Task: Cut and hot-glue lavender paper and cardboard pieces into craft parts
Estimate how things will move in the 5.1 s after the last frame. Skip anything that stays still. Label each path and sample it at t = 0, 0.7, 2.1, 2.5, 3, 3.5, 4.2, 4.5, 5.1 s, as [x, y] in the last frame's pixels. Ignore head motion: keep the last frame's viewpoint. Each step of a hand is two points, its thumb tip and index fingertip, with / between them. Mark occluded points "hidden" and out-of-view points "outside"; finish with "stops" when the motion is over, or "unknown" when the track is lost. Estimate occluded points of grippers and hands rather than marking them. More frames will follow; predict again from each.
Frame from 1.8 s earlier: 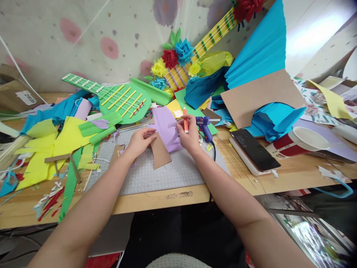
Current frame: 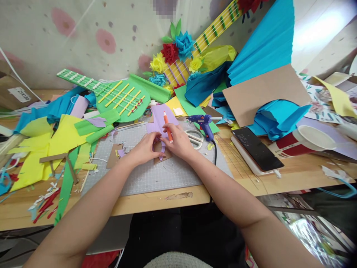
orange pen: [168, 127] [181, 130] [178, 131] [172, 143] [174, 141] [174, 138] [172, 145] [172, 144] [175, 136]
right hand: [162, 139]/[162, 129] [178, 121]/[177, 131] [176, 124]/[174, 132] [167, 143]/[168, 145] [170, 143]/[169, 144] [172, 139]/[171, 140] [168, 149]/[167, 149] [169, 149]/[168, 148] [171, 137]/[173, 138]

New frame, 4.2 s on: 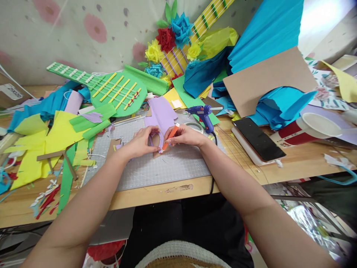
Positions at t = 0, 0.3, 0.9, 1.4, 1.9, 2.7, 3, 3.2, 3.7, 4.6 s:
orange pen: [170, 138] [170, 138] [174, 129] [173, 125] [175, 121] [152, 114] [150, 116] [151, 117] [150, 117] [162, 116]
right hand: [167, 142]/[165, 142] [167, 142]/[166, 141] [169, 130]/[171, 131] [169, 124]/[170, 125] [169, 121]/[170, 123] [146, 110]/[152, 116] [143, 114]/[150, 121] [143, 114]/[151, 121] [144, 117]/[150, 120] [157, 114]/[161, 118]

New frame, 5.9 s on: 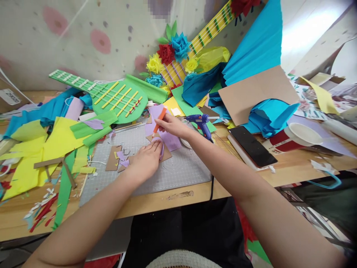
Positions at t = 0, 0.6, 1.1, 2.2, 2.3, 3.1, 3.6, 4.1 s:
orange pen: [160, 121] [145, 127] [143, 127] [167, 124] [167, 125] [170, 125] [162, 139] [159, 144]
curved lavender paper strip: [162, 143] [161, 143] [161, 143] [162, 147] [162, 147] [162, 147] [161, 152] [160, 154]
left hand: [158, 154]/[161, 143] [157, 154]/[161, 143] [157, 154]/[162, 143] [160, 153]/[163, 146] [160, 153]/[163, 148] [146, 144]/[154, 130] [145, 143]/[153, 127] [143, 143]/[152, 127]
right hand: [154, 120]/[158, 124] [139, 128]/[144, 130] [138, 129]/[142, 129] [162, 121]/[164, 125] [162, 121]/[164, 125] [166, 121]/[167, 125] [156, 144]/[156, 143] [154, 148]/[151, 145]

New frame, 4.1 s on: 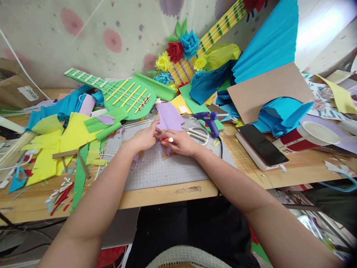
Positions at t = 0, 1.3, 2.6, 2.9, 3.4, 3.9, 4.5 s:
orange pen: [168, 139] [173, 129] [173, 134] [175, 132] [174, 129] [169, 134] [169, 134]
left hand: [152, 138]/[160, 123] [154, 139]/[161, 124] [167, 148]/[162, 125] [168, 148]/[162, 125] [165, 143]/[163, 125] [157, 140]/[162, 126] [157, 140]/[162, 125]
right hand: [163, 143]/[159, 140] [168, 131]/[168, 133] [169, 136]/[171, 138] [170, 132]/[172, 134] [170, 126]/[172, 132] [165, 133]/[165, 136] [164, 134]/[165, 136]

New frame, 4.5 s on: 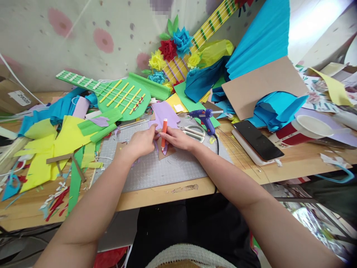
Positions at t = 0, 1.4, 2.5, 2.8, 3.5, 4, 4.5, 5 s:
orange pen: [164, 134] [165, 129] [169, 125] [167, 126] [167, 125] [174, 133] [166, 139] [165, 140]
left hand: [152, 140]/[157, 125] [166, 151]/[159, 126] [165, 151]/[159, 126] [165, 151]/[158, 126] [165, 151]/[159, 127] [163, 145]/[159, 127] [162, 144]/[158, 127] [162, 143]/[157, 127]
right hand: [159, 134]/[160, 136] [160, 130]/[161, 131] [164, 125]/[165, 127] [162, 128]/[164, 129] [164, 126]/[164, 127] [170, 132]/[170, 136] [162, 141]/[157, 137] [161, 144]/[157, 143]

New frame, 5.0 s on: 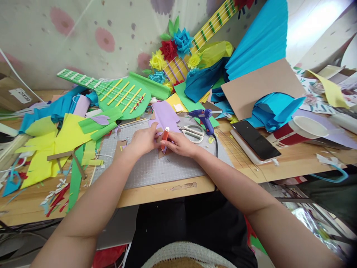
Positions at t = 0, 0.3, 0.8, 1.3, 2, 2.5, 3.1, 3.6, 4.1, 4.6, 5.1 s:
orange pen: [165, 138] [166, 138] [164, 142] [164, 141] [167, 142] [172, 136] [186, 121] [183, 128] [174, 124] [165, 112] [171, 121]
lavender paper sheet: [166, 118] [166, 118] [166, 118] [166, 118] [166, 118] [166, 118] [166, 118] [166, 118] [167, 115] [164, 126] [165, 126]
small flared cardboard piece: [163, 151] [163, 151] [163, 151] [163, 151] [163, 151] [163, 151] [163, 151] [163, 151] [164, 140] [150, 137] [151, 140]
curved lavender paper strip: [165, 147] hidden hidden hidden [164, 137] [165, 141] [152, 136] [144, 132] [136, 140] stops
left hand: [162, 141]/[157, 125] [162, 142]/[158, 126] [160, 142]/[157, 126] [160, 142]/[158, 126] [162, 143]/[158, 126] [161, 145]/[159, 126] [148, 128]/[149, 119] [148, 136]/[146, 119] [169, 154]/[159, 125] [153, 146]/[146, 115] [117, 122]/[117, 118]
right hand: [161, 142]/[157, 141] [162, 142]/[157, 141] [161, 147]/[160, 147] [161, 149]/[162, 150] [163, 149]/[164, 150] [167, 140]/[168, 142] [183, 118]/[181, 122] [180, 128]/[175, 122] [181, 132]/[171, 117] [168, 115]/[160, 106] [171, 125]/[168, 116]

